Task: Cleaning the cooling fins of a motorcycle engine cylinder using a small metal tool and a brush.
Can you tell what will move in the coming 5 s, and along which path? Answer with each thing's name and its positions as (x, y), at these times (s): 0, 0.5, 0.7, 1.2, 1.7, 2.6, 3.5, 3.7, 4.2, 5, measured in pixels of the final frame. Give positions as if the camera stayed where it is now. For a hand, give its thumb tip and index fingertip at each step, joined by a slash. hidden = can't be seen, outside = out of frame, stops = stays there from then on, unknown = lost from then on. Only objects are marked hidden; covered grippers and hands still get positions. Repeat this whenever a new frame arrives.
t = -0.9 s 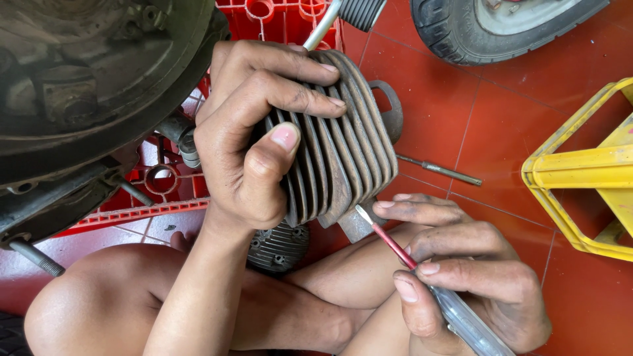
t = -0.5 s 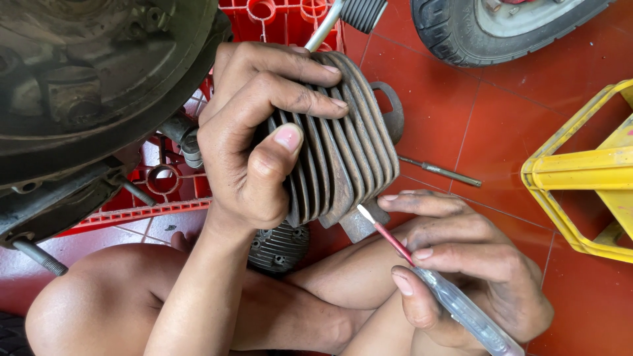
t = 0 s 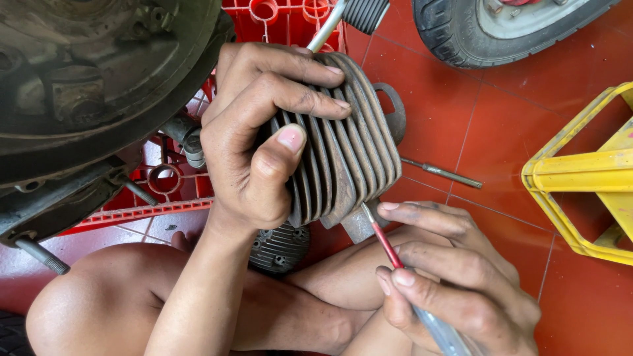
finned metal engine cylinder: (338, 145) (334, 152) (336, 151) (340, 146) (330, 156) (339, 148) (336, 154) (339, 150) stops
clear-handled screwdriver with red shaft: (420, 302) (447, 227) (446, 221) (406, 293) (441, 211) (442, 295) (437, 205) (475, 236) (487, 296) (472, 271)
left hand: (286, 127)/(338, 112) (286, 134)/(334, 118) (284, 131)/(336, 113) (288, 129)/(340, 113) (282, 140)/(335, 125) (288, 129)/(341, 112) (286, 135)/(337, 118) (286, 132)/(338, 115) (292, 134)/(340, 114) (292, 132)/(340, 112)
right hand: (378, 279)/(393, 270) (426, 233)/(441, 222) (431, 226)/(439, 216) (376, 281)/(370, 283) (421, 218)/(430, 208) (391, 274)/(410, 268) (429, 206)/(430, 198) (452, 233)/(468, 220) (419, 277)/(452, 264) (407, 242)/(433, 236)

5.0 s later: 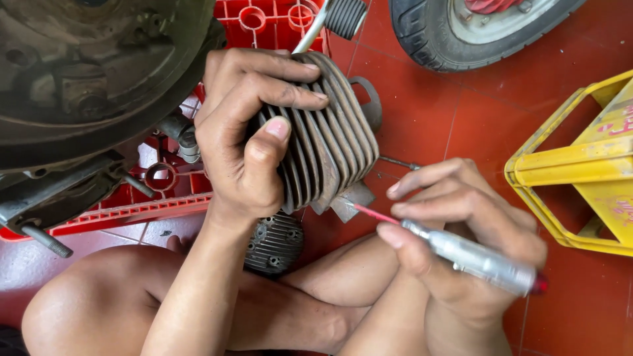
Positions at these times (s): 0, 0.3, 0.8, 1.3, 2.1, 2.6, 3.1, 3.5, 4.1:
clear-handled screwdriver with red shaft: (440, 243) (443, 230) (414, 139) (431, 138) (463, 136) (526, 183) (589, 267) (526, 306) (562, 256)
orange-handled paintbrush: hidden hidden hidden hidden (429, 135) (515, 149) (528, 191) (450, 247) (497, 195)
left hand: (271, 117)/(317, 106) (270, 123)/(317, 107) (272, 123)/(315, 109) (266, 120)/(314, 104) (266, 130)/(315, 110) (268, 121)/(316, 105) stops
right hand: (382, 221)/(406, 215) (397, 210)/(414, 206) (404, 140)/(397, 123) (371, 161)/(371, 158) (431, 125)/(429, 128) (566, 146)/(550, 151) (568, 211)/(586, 207) (470, 283)/(468, 259) (507, 217)/(517, 202)

